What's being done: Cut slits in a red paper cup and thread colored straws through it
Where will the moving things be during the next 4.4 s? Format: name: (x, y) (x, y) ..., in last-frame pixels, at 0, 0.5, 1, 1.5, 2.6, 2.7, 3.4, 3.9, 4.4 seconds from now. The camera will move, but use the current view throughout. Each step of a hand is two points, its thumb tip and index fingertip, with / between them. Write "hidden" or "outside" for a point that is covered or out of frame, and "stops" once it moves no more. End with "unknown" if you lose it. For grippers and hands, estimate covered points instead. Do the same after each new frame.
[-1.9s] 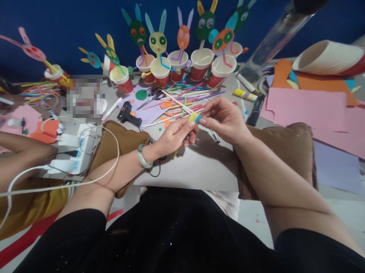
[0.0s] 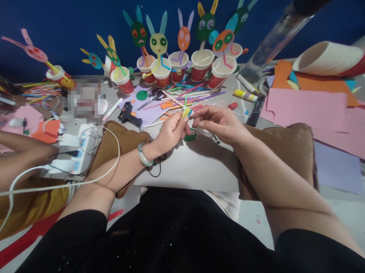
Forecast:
bundle of yellow and blue straws: (186, 114) (182, 111) (185, 120) hidden (203, 138) (202, 135) (193, 124) (194, 129) (202, 135)
roll of clear tape: hidden (204, 123) (206, 128) (204, 125) (201, 124) (200, 124) (192, 111) (193, 111) (199, 110)
left hand: (194, 114)/(187, 125) (189, 110)/(183, 119) (189, 122)/(186, 129) (199, 143)/(194, 151) (208, 139)/(202, 148) (207, 137)/(202, 147) (199, 122)/(197, 134) (202, 126)/(199, 140) (206, 135)/(203, 146)
right hand: (193, 124)/(191, 118) (191, 132)/(187, 115) (191, 137)/(188, 124) (198, 139)/(191, 123) (202, 105)/(197, 115) (201, 103)/(197, 115) (192, 125)/(189, 122) stops

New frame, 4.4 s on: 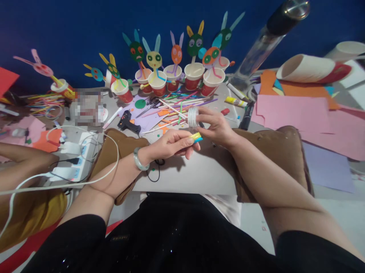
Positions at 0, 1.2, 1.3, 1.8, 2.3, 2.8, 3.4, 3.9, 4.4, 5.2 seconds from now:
bundle of yellow and blue straws: (195, 139) (182, 118) (182, 118) (181, 119) (180, 138) (181, 144) (181, 140) (175, 134) (173, 134) (177, 134)
roll of clear tape: (193, 117) (195, 121) (194, 121) (197, 125) (199, 125) (200, 122) (189, 120) (179, 117) stops
dark purple thread snips: hidden hidden hidden hidden hidden hidden hidden (215, 120) (215, 120) (208, 113)
left hand: (198, 139)/(197, 149) (185, 119)/(181, 121) (184, 119)/(180, 122) (185, 119)/(179, 123) (190, 123)/(184, 126) (193, 126)/(183, 129) (184, 122)/(178, 124) (175, 114)/(172, 115) (170, 115)/(170, 115) (171, 116)/(174, 112)
right hand: (188, 130)/(187, 125) (188, 127)/(199, 128) (187, 128)/(198, 128) (186, 129)/(198, 132) (187, 126)/(194, 125) (188, 126)/(192, 120) (191, 118)/(192, 116) (208, 127)/(214, 127) (222, 114)/(221, 114) (212, 115)/(214, 114)

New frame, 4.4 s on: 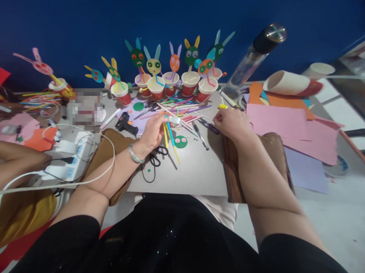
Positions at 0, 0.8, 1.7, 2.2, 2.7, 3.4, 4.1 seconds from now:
bundle of yellow and blue straws: (169, 136) (173, 136) (182, 134) (177, 132) (173, 156) (175, 169) (175, 170)
roll of clear tape: (175, 120) (177, 118) (179, 115) (176, 111) (187, 141) (189, 159) (189, 164)
dark purple thread snips: (210, 126) (202, 117) (163, 126) hidden (182, 114) (179, 125) (190, 131)
left hand: (167, 118)/(167, 118) (168, 119)/(171, 115) (170, 120)/(176, 113) (165, 114)/(168, 112) (180, 136)/(177, 137) (188, 160)/(185, 159) (189, 164)/(185, 161)
right hand: (215, 119)/(215, 119) (206, 120)/(208, 119) (181, 120)/(183, 140) (200, 105)/(196, 121) (194, 114)/(200, 118) (184, 126)/(192, 127) (209, 101)/(209, 111)

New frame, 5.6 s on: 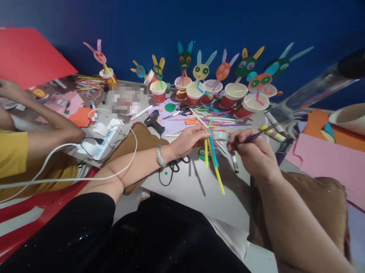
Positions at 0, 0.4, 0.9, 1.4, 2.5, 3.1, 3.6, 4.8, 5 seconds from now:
bundle of yellow and blue straws: (212, 155) (214, 163) (212, 159) (211, 145) (217, 151) (216, 151) (219, 166) (218, 169) (220, 172)
roll of clear tape: (221, 136) (227, 141) (225, 134) (214, 115) (222, 123) (222, 123) (228, 137) (225, 135) (223, 132)
dark purple thread snips: (257, 136) (260, 151) (258, 139) (232, 141) (224, 140) (232, 141) (241, 151) (240, 150) (239, 142)
left hand: (217, 132)/(208, 135) (220, 142)/(215, 143) (216, 136)/(210, 136) (207, 123)/(199, 125) (213, 134)/(206, 136) (214, 135)/(206, 137) (222, 152)/(213, 152) (224, 158)/(212, 155) (224, 156)/(214, 155)
right hand: (232, 144)/(242, 142) (228, 146)/(244, 151) (224, 141)/(242, 141) (223, 143)/(219, 147) (229, 137)/(223, 153) (236, 142)/(229, 155) (222, 144)/(228, 139) (225, 144)/(226, 147) (222, 142)/(226, 145)

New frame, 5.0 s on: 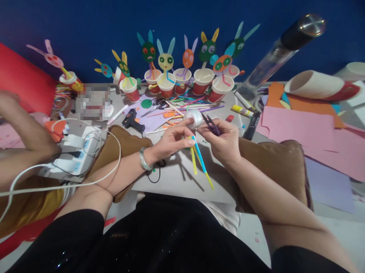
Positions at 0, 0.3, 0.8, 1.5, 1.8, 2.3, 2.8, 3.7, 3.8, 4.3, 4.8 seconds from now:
bundle of yellow and blue straws: (198, 157) (198, 158) (198, 160) (197, 161) (195, 157) (191, 155) (193, 155) (200, 146) (198, 145) (192, 144) (191, 145)
roll of clear tape: (194, 118) (194, 117) (195, 122) (197, 126) (198, 121) (198, 119) (198, 123) (215, 121) (216, 121) (222, 120) (223, 121)
dark purple thread snips: (211, 125) (214, 118) (213, 116) (220, 112) (227, 109) (234, 104) (217, 125) (225, 113) (225, 112) (212, 127) (216, 128)
left hand: (198, 142)/(192, 142) (197, 143)/(190, 143) (199, 153)/(195, 148) (197, 146)/(193, 145) (191, 134)/(190, 136) (188, 126)/(185, 131) (190, 130)/(187, 133) (194, 129)/(188, 130) (194, 127)/(188, 130) (196, 127)/(187, 130) (197, 132)/(189, 129)
right hand: (197, 129)/(201, 130) (196, 126)/(205, 129) (198, 126)/(204, 126) (202, 122)/(212, 122) (206, 120)/(217, 119) (211, 115)/(223, 115) (192, 134)/(213, 133) (218, 123)/(224, 120) (217, 120)/(225, 118) (209, 132)/(219, 130) (185, 145)/(195, 147)

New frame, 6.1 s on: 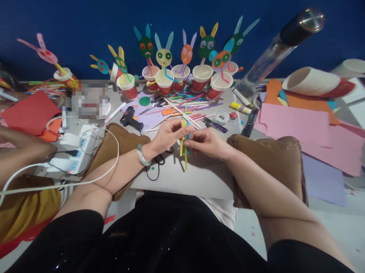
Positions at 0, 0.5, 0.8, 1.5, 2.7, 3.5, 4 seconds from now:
bundle of yellow and blue straws: (185, 143) (187, 143) (187, 144) (184, 138) (183, 131) (193, 136) (197, 131)
left hand: (197, 128)/(185, 135) (185, 116)/(192, 130) (186, 116)/(192, 130) (192, 121)/(188, 132) (195, 123)/(189, 133) (200, 137)/(197, 146) (203, 139)/(197, 148)
right hand: (182, 144)/(192, 149) (185, 142)/(189, 148) (185, 142)/(189, 148) (180, 144)/(187, 147) (187, 128)/(195, 132) (192, 125)/(193, 131) (193, 127)/(196, 129)

